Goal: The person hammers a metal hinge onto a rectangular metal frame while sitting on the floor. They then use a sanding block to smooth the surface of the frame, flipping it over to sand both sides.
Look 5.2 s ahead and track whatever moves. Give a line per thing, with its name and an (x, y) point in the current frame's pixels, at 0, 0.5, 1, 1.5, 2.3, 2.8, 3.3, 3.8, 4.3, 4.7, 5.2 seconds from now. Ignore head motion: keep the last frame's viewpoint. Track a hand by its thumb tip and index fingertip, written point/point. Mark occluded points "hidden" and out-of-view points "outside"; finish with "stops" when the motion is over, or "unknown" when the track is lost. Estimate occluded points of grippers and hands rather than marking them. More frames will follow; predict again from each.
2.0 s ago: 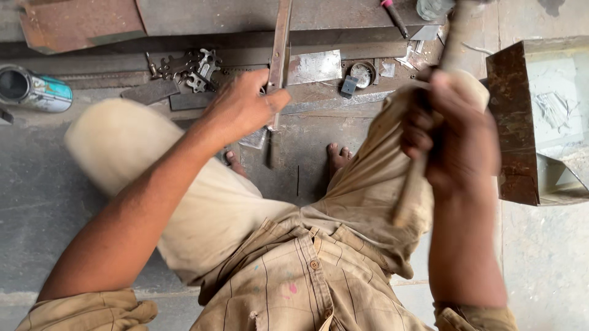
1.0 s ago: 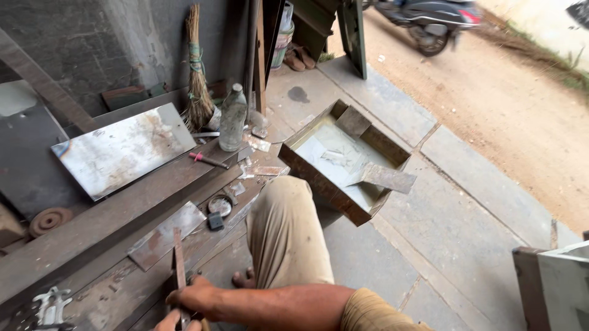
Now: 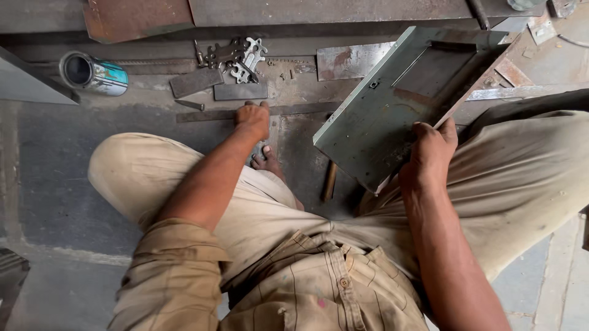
green metal panel with sliding shutter: (410, 106) (402, 105) (388, 88) (378, 84) (371, 63) (342, 51) (337, 19) (382, 40) (342, 74) (362, 72) (386, 93)
left hand: (267, 127)/(266, 106) (294, 75)/(282, 69) (342, 31)/(345, 47) (321, 33)/(330, 45) (324, 45)/(331, 42) (286, 30)/(293, 27) (260, 20)/(269, 7) (246, 7)/(235, 12) (253, 4)/(257, 16) (285, 23)/(279, 38) (321, 60)/(312, 80)
right hand: (425, 125)/(433, 105) (437, 122)/(437, 108) (433, 114)/(432, 98) (423, 103)/(409, 97) (423, 99)/(410, 95) (422, 97)/(424, 86) (415, 100)/(406, 99) (477, 102)/(467, 91) (453, 88)/(432, 90) (452, 79)/(440, 85) (376, 94)/(401, 80)

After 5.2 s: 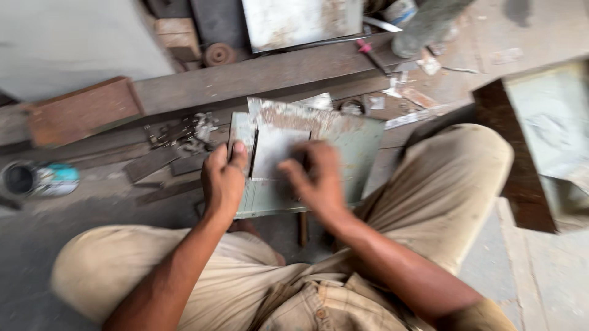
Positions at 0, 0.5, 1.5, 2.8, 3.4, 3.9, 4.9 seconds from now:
green metal panel with sliding shutter: (304, 158) (300, 147) (227, 126) (287, 108) (245, 134) (187, 162) (186, 121)
left hand: (241, 143)/(238, 160) (285, 160)/(276, 171) (174, 135)/(176, 144) (273, 155)/(274, 152) (126, 146)/(121, 149) (142, 228)/(142, 235) unknown
right hand: (295, 161)/(313, 145) (306, 159)/(308, 166) (270, 218)/(277, 219) (322, 133)/(318, 147) (336, 81)/(345, 92) unknown

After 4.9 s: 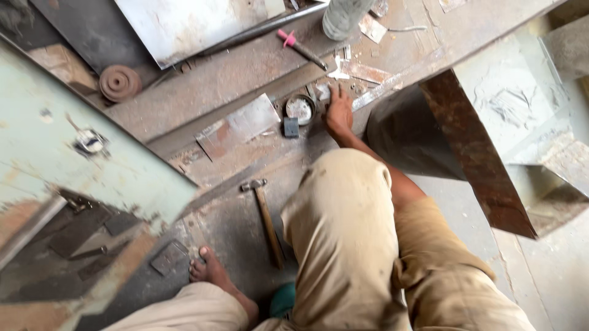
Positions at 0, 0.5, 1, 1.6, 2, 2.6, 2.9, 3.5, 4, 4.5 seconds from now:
green metal panel with sliding shutter: (98, 206) (40, 194) outside outside outside outside outside outside outside outside
small gray sandpaper piece: (323, 91) hidden hidden (248, 208) (213, 235) outside outside (216, 271) (203, 280) outside
right hand: (323, 105)/(326, 84) (316, 94)/(317, 76) (327, 83)/(326, 73) (274, 213)/(266, 200) (207, 257)/(206, 257) (177, 322)/(182, 326) (177, 328)/outside (214, 298)/(199, 278) (196, 306)/(198, 298) outside

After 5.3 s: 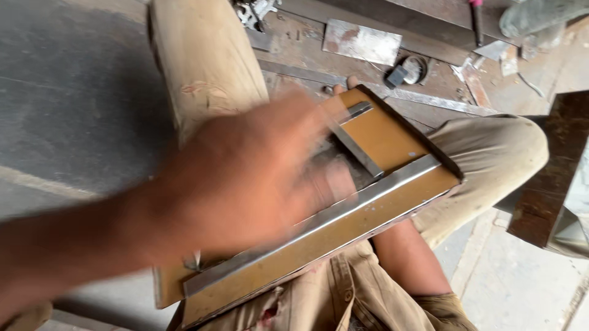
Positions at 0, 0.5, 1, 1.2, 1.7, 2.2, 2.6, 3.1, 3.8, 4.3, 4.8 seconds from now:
green metal panel with sliding shutter: (318, 202) (299, 196) (297, 198) (290, 203) (301, 196) (305, 192) (303, 198) (313, 194) (313, 186) (240, 90) (246, 94)
small gray sandpaper piece: hidden hidden hidden hidden hidden hidden hidden hidden (378, 89) (404, 96) (237, 179)
left hand: (335, 191)/(328, 116) (273, 72)/(267, 59) (324, 99)/(285, 118) (324, 104)/(295, 125) (331, 99)/(324, 91) (273, 181)/(273, 183) (272, 194)/(292, 152) (314, 185)/(316, 161) (267, 189)/(269, 175) (189, 79)/(222, 72) (178, 82)/(225, 72)
right hand: (379, 99)/(354, 78) (383, 105)/(357, 85) (386, 102)/(349, 86) (378, 102)/(342, 89) (377, 105)/(345, 96) (382, 99)/(352, 92) (379, 94)/(353, 94) (389, 98)/(365, 97) (383, 91)/(371, 91) (373, 93)/(380, 91) (241, 181)/(230, 176)

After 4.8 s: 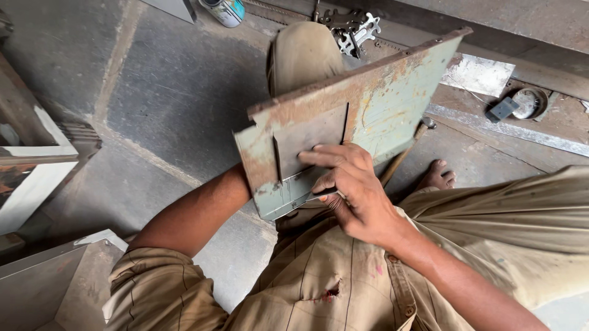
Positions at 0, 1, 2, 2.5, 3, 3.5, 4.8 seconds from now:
green metal panel with sliding shutter: (348, 124) (320, 135) (362, 152) (358, 147) (332, 135) (315, 134) (316, 148)
small gray sandpaper piece: (326, 193) (370, 123) (430, 132) (434, 132) (441, 124) (430, 125) (389, 122)
left hand: (298, 110)/(334, 105) (305, 119)/(315, 114) (426, 56)/(425, 52) (410, 50)/(410, 48) (324, 88)/(315, 90) (310, 81)/(307, 84) (310, 113)/(320, 116)
right hand: (328, 196)/(322, 189) (369, 129)/(365, 127) (436, 131)/(431, 119) (458, 131)/(452, 123) (455, 122)/(453, 116) (436, 126)/(433, 122) (381, 124)/(384, 130)

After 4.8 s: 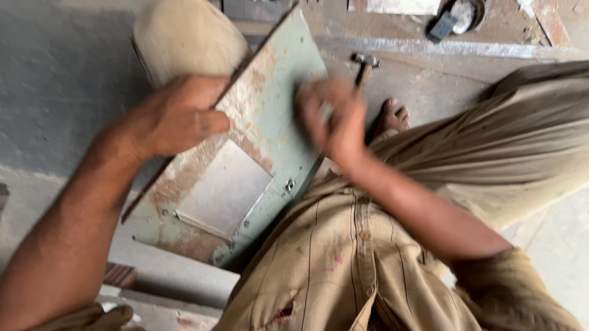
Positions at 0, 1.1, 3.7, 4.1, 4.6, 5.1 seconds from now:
green metal panel with sliding shutter: (244, 152) (246, 142) (286, 75) (264, 126) (270, 128) (264, 125)
small gray sandpaper piece: (308, 103) (303, 89) hidden (315, 104) (309, 73) (286, 138)
left hand: (224, 120)/(238, 116) (222, 116)/(241, 103) (240, 90)/(262, 78) (252, 94)/(256, 73) (245, 98)/(263, 92) (242, 98)/(254, 94)
right hand: (301, 106)/(305, 112) (293, 94)/(293, 93) (316, 78)/(313, 74) (322, 103)/(321, 92) (314, 78)/(317, 80) (303, 116)/(291, 102)

